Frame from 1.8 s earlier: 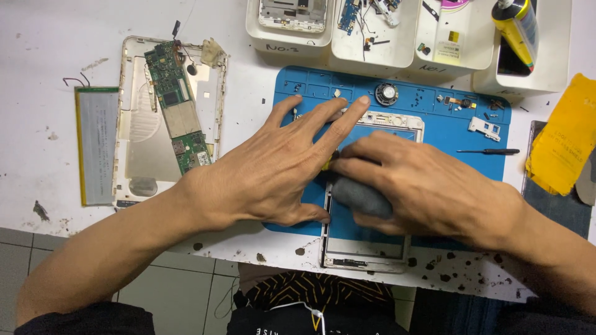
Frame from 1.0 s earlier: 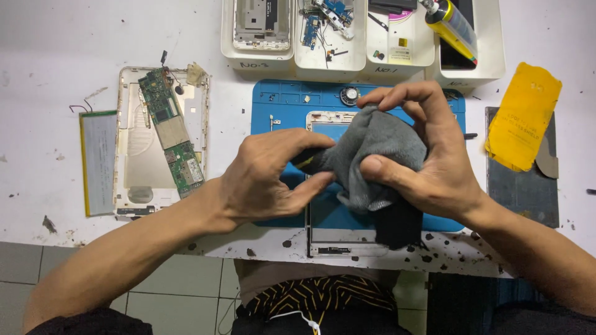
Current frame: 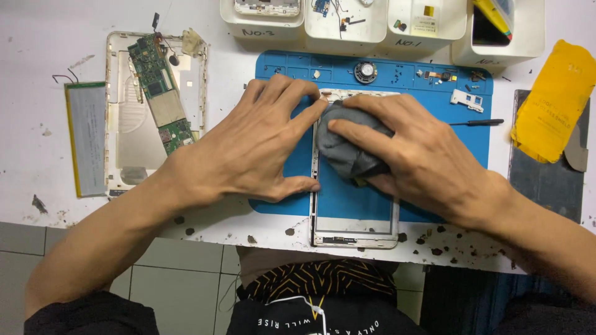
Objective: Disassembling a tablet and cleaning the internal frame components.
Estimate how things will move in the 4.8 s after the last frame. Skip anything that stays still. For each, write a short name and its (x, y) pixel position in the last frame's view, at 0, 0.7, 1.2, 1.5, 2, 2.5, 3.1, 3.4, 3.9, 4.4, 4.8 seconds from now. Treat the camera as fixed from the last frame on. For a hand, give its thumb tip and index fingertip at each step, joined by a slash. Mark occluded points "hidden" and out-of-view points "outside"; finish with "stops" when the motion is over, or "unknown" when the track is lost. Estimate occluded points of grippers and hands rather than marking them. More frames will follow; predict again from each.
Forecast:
gray cleaning cloth: (348, 147) (345, 186) (349, 133) (346, 133) (340, 152) (342, 131) (342, 135) (341, 142) (340, 141) (340, 146) (340, 228)
right hand: (355, 178)/(333, 131) (344, 206)/(330, 160) (340, 155)/(337, 115) (340, 153)/(330, 110) (343, 157)/(328, 123) (339, 139)/(328, 109) (337, 144)/(326, 115) (339, 148)/(326, 121) (336, 147)/(325, 121) (346, 152)/(324, 120) (359, 225)/(327, 204)

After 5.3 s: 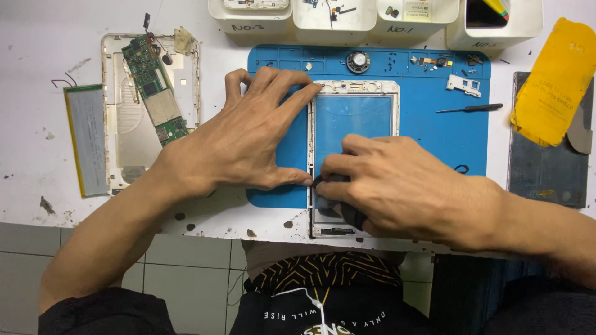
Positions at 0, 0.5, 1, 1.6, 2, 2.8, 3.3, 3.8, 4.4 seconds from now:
gray cleaning cloth: (339, 208) (340, 236) (344, 241) (337, 144) (338, 141) (345, 126) (341, 122) (346, 128) (339, 142)
right hand: (356, 205)/(326, 195) (353, 227)/(335, 229) (353, 229)/(339, 225) (339, 156)/(322, 135) (335, 159)/(329, 127) (345, 128)/(340, 107) (351, 129)/(339, 108) (364, 137)/(342, 106) (355, 145)/(331, 119)

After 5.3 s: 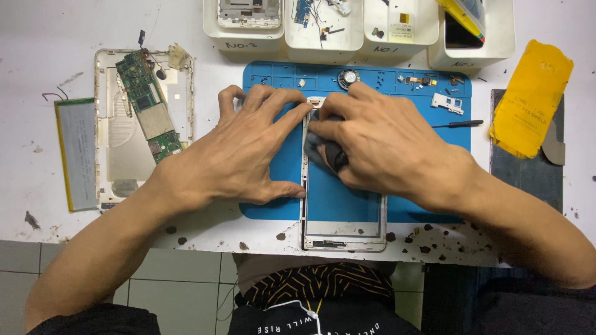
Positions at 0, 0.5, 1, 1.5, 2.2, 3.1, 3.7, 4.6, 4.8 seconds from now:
gray cleaning cloth: (325, 153) (326, 169) (328, 140) (326, 168) (325, 165) (325, 181) (330, 250) (380, 177) (382, 161)
right hand: (330, 157)/(315, 132) (351, 169)/(319, 154) (353, 151)/(326, 129) (364, 173)/(333, 153) (350, 165)/(312, 139) (334, 203)/(316, 172) (351, 253)/(333, 240) (389, 185)/(370, 157) (383, 157)/(379, 137)

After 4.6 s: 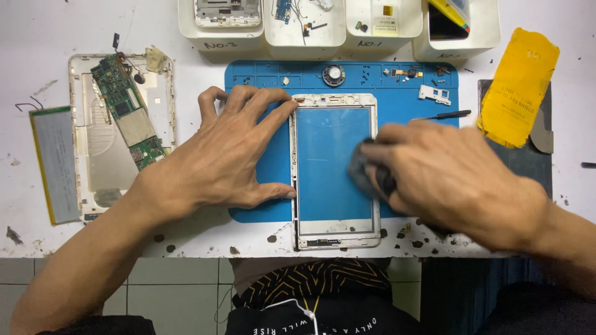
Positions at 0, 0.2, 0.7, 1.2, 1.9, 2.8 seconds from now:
gray cleaning cloth: (372, 172) (372, 157) (374, 151) (371, 154) (361, 233) (359, 243)
right hand: (380, 181)/(361, 152) (372, 152)/(368, 132) (389, 160)/(374, 139) (378, 159)/(378, 141) (374, 241)/(367, 227) (363, 248)/(344, 226)

